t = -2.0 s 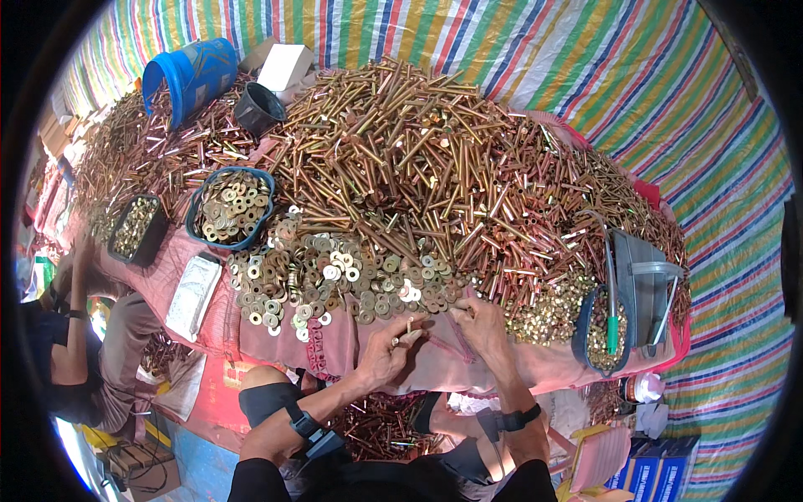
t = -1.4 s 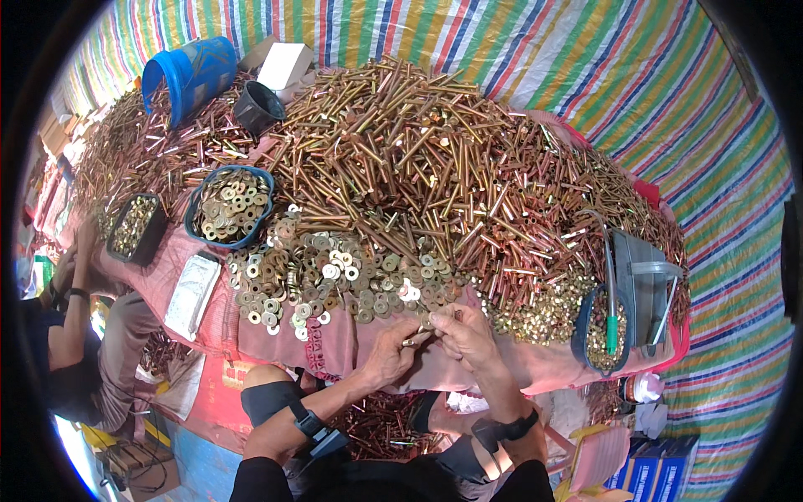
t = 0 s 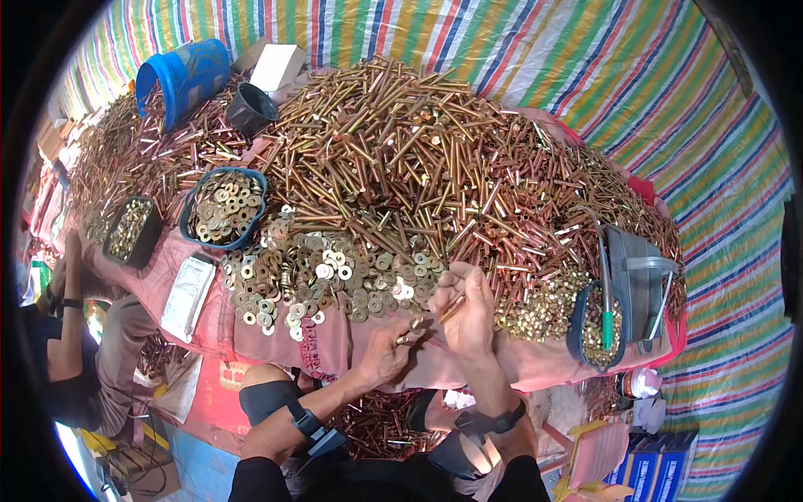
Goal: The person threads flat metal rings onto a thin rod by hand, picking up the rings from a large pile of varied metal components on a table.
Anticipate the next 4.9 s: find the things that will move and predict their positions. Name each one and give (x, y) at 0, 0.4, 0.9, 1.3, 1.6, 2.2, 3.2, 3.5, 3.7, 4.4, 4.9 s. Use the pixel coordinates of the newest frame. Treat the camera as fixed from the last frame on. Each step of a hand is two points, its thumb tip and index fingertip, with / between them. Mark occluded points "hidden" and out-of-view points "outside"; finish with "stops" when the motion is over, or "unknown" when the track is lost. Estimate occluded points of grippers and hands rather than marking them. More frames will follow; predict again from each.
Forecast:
copper-coloured metal sleeve: (452, 309) (427, 311) hidden hidden hidden hidden hidden hidden hidden hidden hidden
left hand: (413, 333)/(427, 324) (408, 333)/(421, 321) (409, 327)/(415, 308) (412, 327)/(419, 308) (413, 329)/(419, 309) (409, 329)/(421, 313) (411, 333)/(422, 321) stops
right hand: (479, 272)/(453, 268) (450, 274)/(426, 267) (445, 294)/(452, 281) (471, 295)/(477, 296) (469, 291)/(478, 294) (421, 321)/(419, 305) (416, 329)/(419, 314) (417, 327)/(417, 315) (414, 331)/(419, 317) (411, 334)/(420, 321) (411, 339)/(420, 325)

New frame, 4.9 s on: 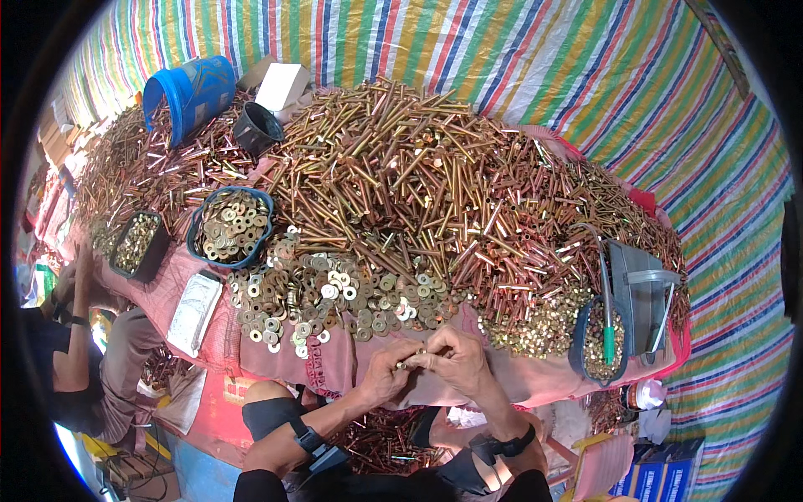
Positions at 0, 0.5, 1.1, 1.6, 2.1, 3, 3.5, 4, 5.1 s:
bunch of brass-coloured bolts: (406, 361) (407, 359) (407, 358) (383, 353) (391, 359) (380, 353) (374, 350) (386, 364) (388, 351)
long brass-coloured bolt: hidden hidden hidden hidden hidden (405, 333) (415, 338) (438, 315) (398, 329)
left hand: (418, 359)/(427, 346) (416, 361)/(424, 350) (417, 359)/(427, 345) (402, 344)/(412, 338) (407, 350)/(418, 349) (372, 318)/(405, 328) (393, 334)/(413, 329) (405, 368)/(419, 340) (392, 331)/(406, 339)
right hand: (414, 361)/(423, 348) (415, 363)/(417, 343) (415, 355)/(423, 346) (439, 281)/(452, 270) (432, 279)/(453, 284) (426, 341)/(428, 327) (433, 345)/(431, 331) (460, 329)/(462, 317) (408, 362)/(398, 356)

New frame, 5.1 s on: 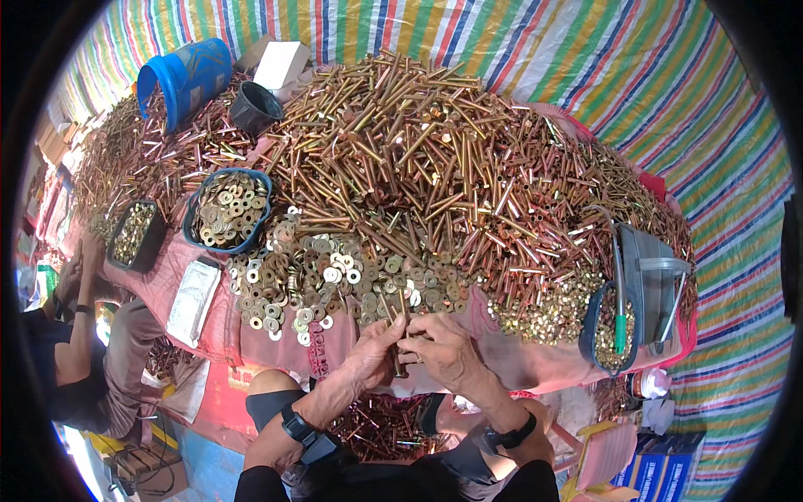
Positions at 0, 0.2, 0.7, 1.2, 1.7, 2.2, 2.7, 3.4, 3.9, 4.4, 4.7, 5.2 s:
bunch of brass-coloured bolts: (394, 336) (392, 330) (386, 326) (384, 320) (382, 319) (384, 320) (383, 319) (387, 322) (387, 322) (386, 321) (386, 324) (387, 329)
handful of long bolts: hidden hidden (395, 236) (380, 231) (393, 244) (439, 280) (443, 304) (453, 315) (458, 322) (449, 319) (440, 328) (450, 331)
left hand: (398, 315)/(412, 323) (396, 317)/(403, 319) (407, 330)/(407, 319) (406, 324)/(407, 316) (405, 323)/(403, 315) (403, 319)/(401, 314) (397, 314)/(400, 310) stops
right hand: (415, 349)/(404, 342) (433, 323)/(426, 314) (390, 251)/(406, 222) (377, 254)/(391, 221) (401, 260)/(413, 240) (443, 291)/(443, 269) (460, 314)/(460, 287) (487, 316)/(484, 303) (492, 334)/(494, 323) (461, 325)/(466, 313) (438, 334)/(437, 317) (453, 336)/(456, 320)

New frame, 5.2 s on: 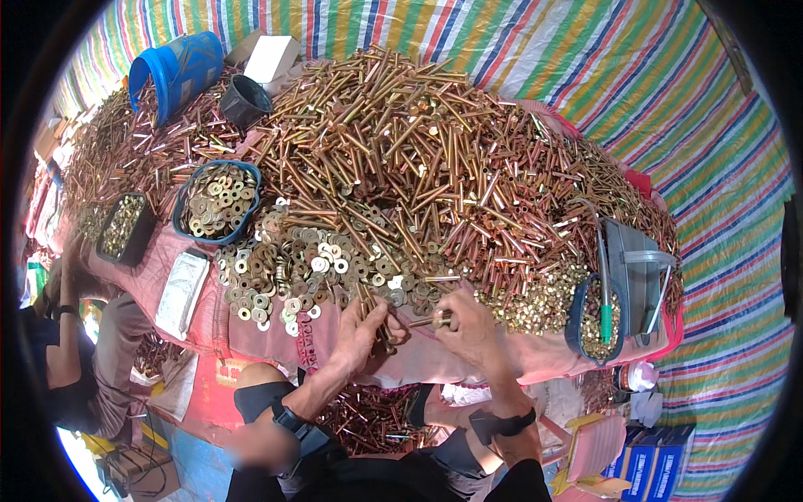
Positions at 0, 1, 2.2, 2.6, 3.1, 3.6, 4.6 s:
handful of long bolts: (437, 320) (433, 303) (460, 307) (452, 295) (439, 292) (413, 306) hidden
left hand: (382, 303)/(384, 305) (386, 309)/(388, 307) (392, 319)/(390, 321) (393, 318)/(389, 320) (395, 320)/(391, 322) (398, 324)/(397, 305) (402, 325)/(394, 309)
right hand: (440, 325)/(442, 310) (445, 292)/(446, 278) (453, 305)/(455, 302) (450, 276)/(454, 280) (435, 275)/(443, 271) (403, 313)/(405, 303) (407, 321)/(403, 316)

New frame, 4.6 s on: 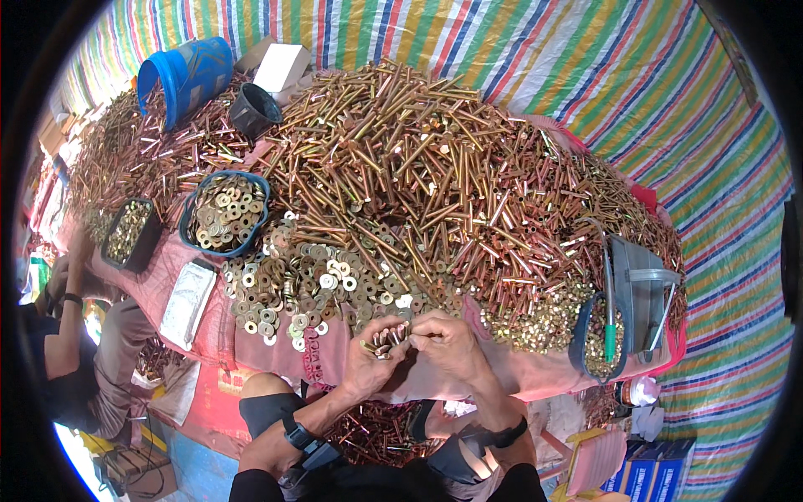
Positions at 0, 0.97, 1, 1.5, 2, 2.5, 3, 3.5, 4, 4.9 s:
flat metal washer: hidden hidden hidden hidden (439, 294) (417, 338) hidden hidden hidden hidden
left hand: (409, 343)/(401, 327) (408, 349)/(405, 331) (408, 349)/(404, 331) (409, 349)/(409, 337) (407, 342)/(407, 329) (413, 345)/(409, 336) (416, 353)/(415, 344) (414, 353)/(414, 342) (414, 355)/(419, 334) (423, 351)/(417, 347)
right hand: (414, 339)/(409, 333) (441, 308)/(435, 305) (436, 315)/(428, 314) (439, 294)/(441, 282) (436, 295)/(438, 289) (418, 353)/(413, 346) (427, 333)/(424, 331) (448, 318)/(451, 318) (449, 322)/(447, 316) (440, 314)/(441, 309)

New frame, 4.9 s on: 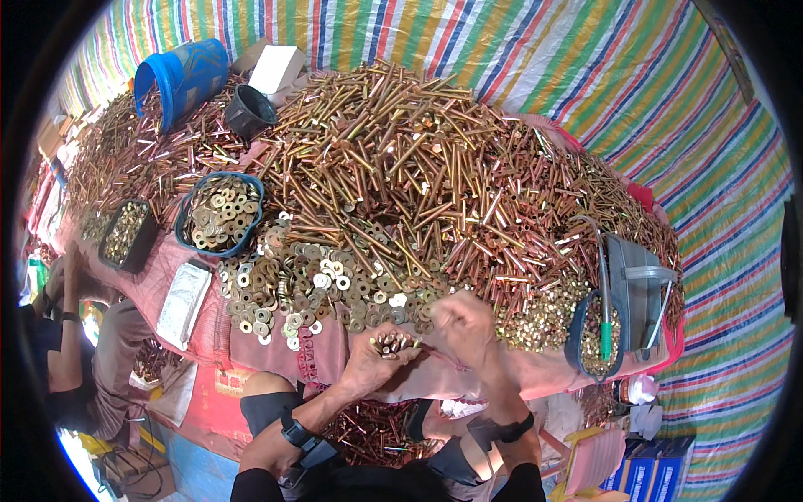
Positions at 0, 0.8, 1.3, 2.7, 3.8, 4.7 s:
handful of small brass nuts: hidden (469, 299) (445, 337) (481, 328) (431, 341) (433, 349)
right hand: (434, 312)/(435, 307) (461, 293)/(466, 288) (430, 335)/(450, 302) (475, 327)/(478, 326) (423, 346)/(425, 330) (417, 350)/(427, 346)

